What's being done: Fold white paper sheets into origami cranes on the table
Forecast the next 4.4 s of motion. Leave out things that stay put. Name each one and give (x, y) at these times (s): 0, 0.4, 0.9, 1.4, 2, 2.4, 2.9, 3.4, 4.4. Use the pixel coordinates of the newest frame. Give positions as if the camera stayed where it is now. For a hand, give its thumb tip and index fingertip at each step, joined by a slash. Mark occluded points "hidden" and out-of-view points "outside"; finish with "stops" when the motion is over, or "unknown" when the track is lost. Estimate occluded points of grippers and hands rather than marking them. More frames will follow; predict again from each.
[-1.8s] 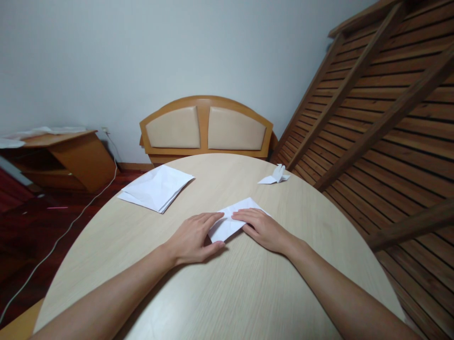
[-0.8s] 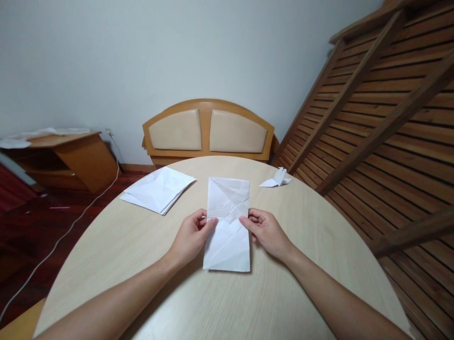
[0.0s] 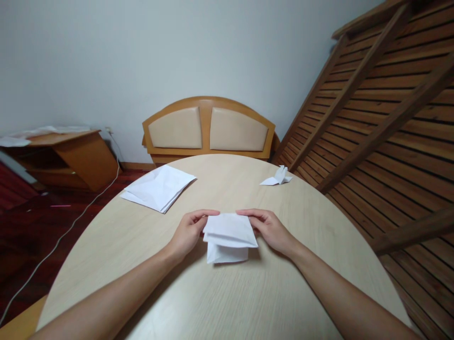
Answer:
white origami paper sheet: (230, 234) (232, 239) (234, 237) (233, 231) (229, 228) (228, 236) (233, 232) (244, 243) (233, 215)
left hand: (215, 218)/(219, 216) (223, 223)/(223, 220) (222, 219)/(222, 215) (230, 243)/(239, 223) (224, 231)/(231, 232) (213, 220)/(221, 216) (208, 208)/(207, 202) (204, 224)/(221, 224) (205, 214)/(209, 214)
right hand: (243, 217)/(235, 215) (238, 222)/(235, 210) (242, 213)/(237, 211) (244, 211)/(237, 213) (238, 238)/(232, 226) (242, 223)/(238, 208) (243, 220)/(239, 216) (249, 221)/(237, 222) (249, 220)/(246, 214)

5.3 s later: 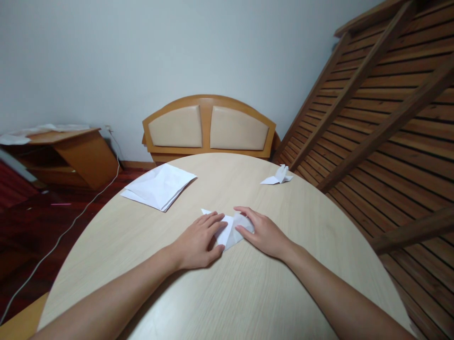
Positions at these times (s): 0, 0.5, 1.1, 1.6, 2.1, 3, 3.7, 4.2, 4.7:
left hand: (221, 248)/(227, 225) (222, 243)/(226, 218) (224, 243)/(237, 225) (228, 243)/(237, 226) (219, 233)/(218, 213) (228, 245)/(227, 228) (226, 239)/(228, 231) (219, 229)/(226, 226) (212, 217)/(220, 209)
right hand: (238, 226)/(233, 210) (228, 239)/(221, 220) (232, 235)/(233, 213) (258, 214)/(251, 200) (234, 238)/(225, 221) (238, 245)/(229, 238) (238, 231)/(231, 232) (236, 229)/(230, 228) (245, 223)/(233, 212)

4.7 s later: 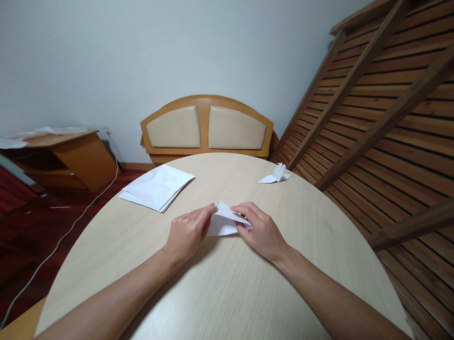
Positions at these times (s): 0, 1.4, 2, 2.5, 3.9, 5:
white origami paper sheet: (225, 221) (227, 231) (225, 231) (228, 226) (228, 225) (224, 220)
left hand: (207, 217)/(215, 208) (221, 239)/(227, 220) (215, 232)/(217, 216) (220, 238)/(226, 220) (220, 235)/(223, 237) (223, 238)/(230, 235)
right hand: (241, 222)/(229, 212) (227, 245)/(222, 233) (230, 243)/(226, 216) (233, 240)/(231, 212) (238, 230)/(236, 236) (233, 227)/(228, 222)

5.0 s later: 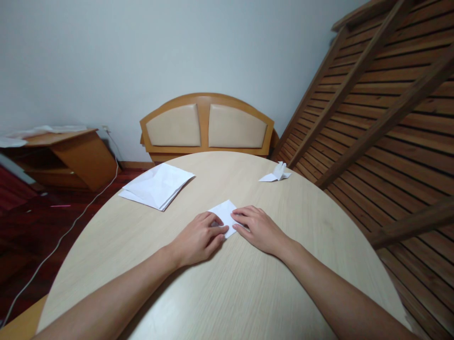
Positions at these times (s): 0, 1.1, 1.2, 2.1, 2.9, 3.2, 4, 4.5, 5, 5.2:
white origami paper sheet: (225, 218) (232, 224) (232, 224) (226, 226) (229, 223) (230, 222) (234, 230) stops
left hand: (223, 237)/(231, 233) (219, 239)/(227, 230) (221, 236)/(227, 232) (217, 227)/(224, 227) (222, 235)/(227, 231) (223, 235)/(226, 230) (225, 237)/(232, 217) (225, 236)/(230, 214) stops
right hand: (234, 226)/(229, 220) (238, 239)/(230, 219) (236, 243)/(229, 221) (234, 234)/(219, 229) (240, 245)/(233, 245) (240, 246)/(234, 249) (236, 228)/(231, 207) (238, 228)/(230, 208) stops

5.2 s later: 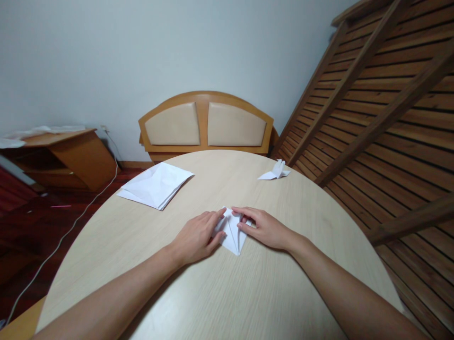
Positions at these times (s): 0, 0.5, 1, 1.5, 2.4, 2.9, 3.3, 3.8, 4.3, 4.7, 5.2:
white origami paper sheet: (233, 230) (232, 230) (231, 230) (231, 231) (230, 230) (232, 238) (232, 238) (236, 242) (237, 245) (238, 249) (237, 254)
left hand: (224, 233)/(227, 211) (223, 232)/(227, 211) (222, 227)/(225, 212) (218, 229)/(224, 216) (212, 224)/(218, 221) (219, 222)/(215, 225) (221, 221)/(217, 226) (224, 227)/(221, 228) (227, 234)/(218, 233) (224, 230)/(224, 222) (226, 227)/(226, 225)
right hand: (238, 225)/(228, 208) (240, 222)/(229, 210) (239, 220)/(228, 214) (243, 222)/(230, 214) (240, 224)/(233, 218) (236, 217)/(241, 225) (233, 216)/(241, 228) (230, 219)/(229, 209) (230, 217)/(229, 219) (230, 218)/(226, 221) (229, 221)/(223, 210)

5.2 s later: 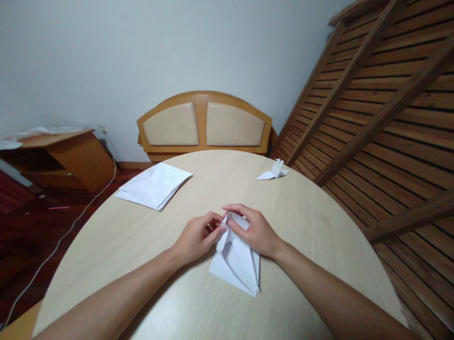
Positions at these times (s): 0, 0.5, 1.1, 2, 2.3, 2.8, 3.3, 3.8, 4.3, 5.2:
white origami paper sheet: (236, 254) (232, 255) (231, 244) (227, 235) (226, 225) (224, 222) (223, 217) (226, 214) (223, 215) (227, 218)
left hand: (224, 227)/(225, 225) (220, 223)/(217, 225) (218, 226)/(216, 221) (218, 228)/(225, 217) (219, 228)/(220, 211) (210, 219)/(210, 202) (217, 235)/(224, 216) (213, 217)/(213, 216) (209, 211)/(207, 205) (218, 234)/(226, 227)
right hand: (228, 221)/(221, 211) (227, 220)/(226, 206) (226, 233)/(226, 198) (227, 245)/(221, 224) (226, 244)/(219, 222) (228, 245)/(219, 224) (229, 228)/(221, 227) (234, 217)/(230, 214) (237, 209)/(236, 209) (239, 212)/(238, 209)

